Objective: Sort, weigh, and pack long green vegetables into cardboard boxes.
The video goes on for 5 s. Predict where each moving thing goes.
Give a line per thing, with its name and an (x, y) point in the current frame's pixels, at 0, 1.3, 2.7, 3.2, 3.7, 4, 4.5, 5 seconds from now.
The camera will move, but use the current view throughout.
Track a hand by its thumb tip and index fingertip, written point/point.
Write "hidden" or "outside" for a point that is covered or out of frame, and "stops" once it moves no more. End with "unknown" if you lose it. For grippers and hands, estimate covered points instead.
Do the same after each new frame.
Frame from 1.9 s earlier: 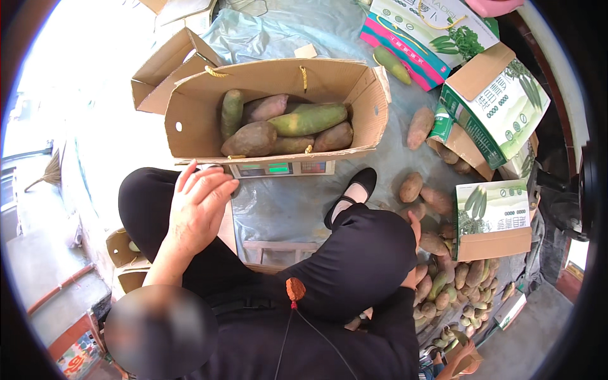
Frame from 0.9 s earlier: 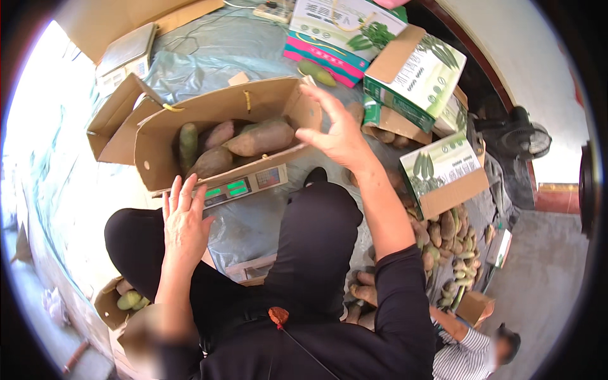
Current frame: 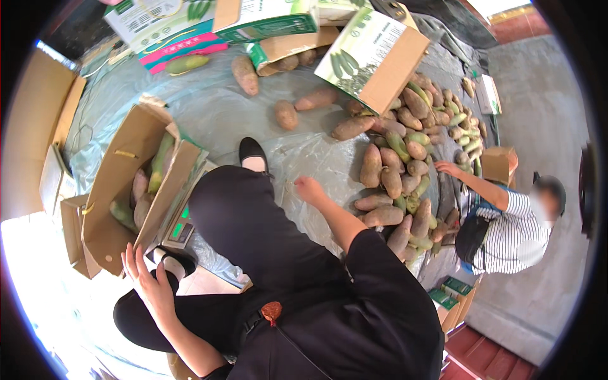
short plump brown radish: (286, 116) (282, 115) (138, 174) stops
left hand: (156, 265)/(138, 248) (152, 276)/(137, 263) (143, 267)/(132, 258) (140, 266)/(128, 258) (141, 264)/(129, 256) (140, 268)/(125, 258) (86, 277)/(71, 270) (100, 254)/(98, 248)
right hand: (298, 186)/(295, 183) (275, 128)/(293, 114) (122, 156)/(116, 128) (185, 90)/(174, 76) (182, 88)/(180, 75) (172, 94)/(176, 81) (163, 105)/(173, 87) (165, 110)/(172, 92)

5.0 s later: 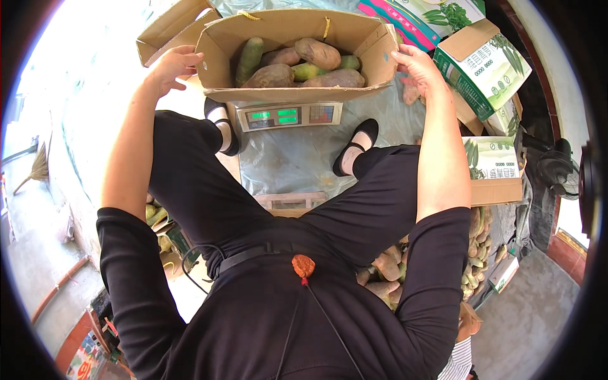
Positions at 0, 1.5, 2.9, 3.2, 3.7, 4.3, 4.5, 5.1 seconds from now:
cardboard box with yellow rope handles: (296, 55) (133, 133) hidden hidden hidden hidden hidden hidden
green and white printed cardboard box: (492, 170) (492, 170) (492, 170) (492, 170) (491, 163) (493, 183) (487, 193) (559, 96)
left hand: (202, 53)/(198, 50) (91, 154)/(95, 160) (327, 274)/(370, 262) (397, 365)/(436, 360) (417, 336)/(456, 336) (313, 105)/(332, 96) (295, 91)/(310, 83) (288, 102)/(304, 92)
right hand: (390, 51)/(395, 46) (156, 95)/(167, 88) (464, 148)/(467, 147) (461, 197)/(467, 204) (462, 177)/(462, 179) (481, 204)/(481, 202) (490, 219)/(490, 218) (530, 184)/(535, 173)

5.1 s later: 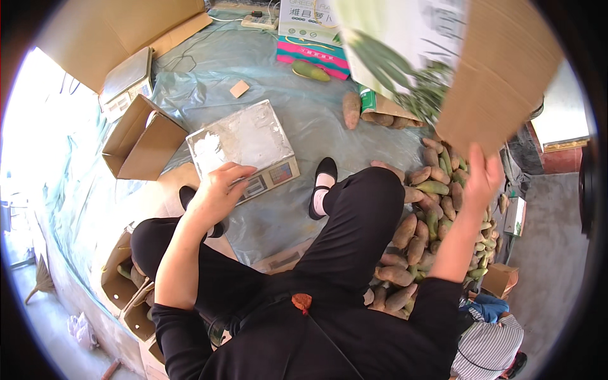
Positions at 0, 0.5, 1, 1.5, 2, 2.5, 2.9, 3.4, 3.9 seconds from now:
green and white printed cardboard box: (447, 66) (229, 120) (238, 140) (234, 136) (235, 130) (238, 136) (239, 137) (235, 133) (226, 133)
long green radish: (311, 71) (311, 71) (311, 71) (311, 71) (311, 71) (305, 72) (295, 84) (317, 61) (220, 146)
left hand: (243, 184)/(252, 171) (244, 191)/(252, 179) (232, 180)/(234, 155) (223, 180)/(222, 164) (216, 179)/(219, 173) (218, 184)/(226, 171) (218, 185)/(227, 172) (222, 179)/(227, 170) (223, 175)/(227, 169)
right hand: (472, 146)/(473, 134) (302, 129)/(297, 125) (324, 123)/(317, 104) (364, 144)/(363, 138) (326, 96)/(328, 88) (311, 88)/(316, 75) (299, 98)/(309, 87) (327, 73)/(325, 66) (234, 156)/(233, 140)

